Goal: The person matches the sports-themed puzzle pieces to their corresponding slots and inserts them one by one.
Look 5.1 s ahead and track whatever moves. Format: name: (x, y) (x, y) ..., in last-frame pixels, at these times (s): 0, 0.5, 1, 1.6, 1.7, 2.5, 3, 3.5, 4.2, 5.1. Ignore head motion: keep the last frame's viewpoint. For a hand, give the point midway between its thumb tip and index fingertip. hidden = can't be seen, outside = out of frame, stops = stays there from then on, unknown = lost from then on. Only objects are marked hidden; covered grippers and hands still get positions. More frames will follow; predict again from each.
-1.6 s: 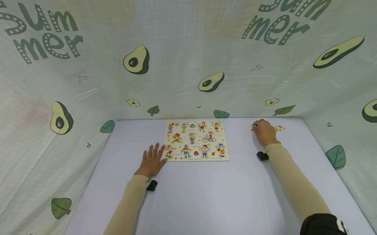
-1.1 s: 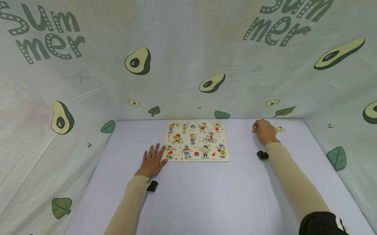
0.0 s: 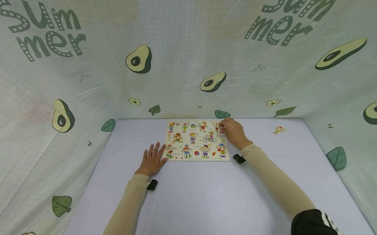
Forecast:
child figure puzzle piece in red and blue: (221, 128) (202, 129) (187, 129) (176, 128) (175, 128) (170, 127) stops
right hand: (222, 128) (202, 129) (186, 128) (176, 128) (175, 128) (170, 129) (170, 128) (170, 128) (183, 127) (232, 129)

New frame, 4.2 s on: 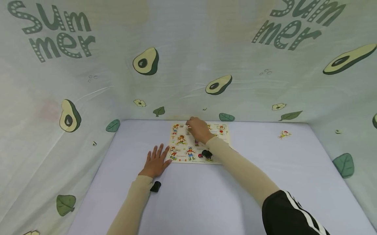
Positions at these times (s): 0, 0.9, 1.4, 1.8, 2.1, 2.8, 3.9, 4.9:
child figure puzzle piece in yellow-green: (285, 134) (285, 134) (285, 134) (285, 135) (285, 135) (284, 135) (270, 130) (234, 127)
right hand: (188, 128) (237, 132) (269, 135) (285, 135) (289, 136) (288, 135) (274, 129) (236, 126)

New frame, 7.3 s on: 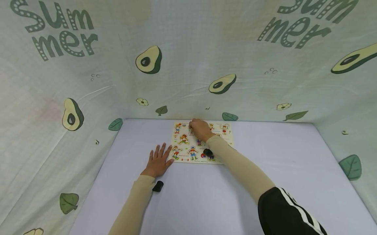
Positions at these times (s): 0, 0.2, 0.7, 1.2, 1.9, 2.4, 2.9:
right hand: (191, 129) (190, 130) (190, 128) (192, 129) (212, 132) (233, 136) unknown

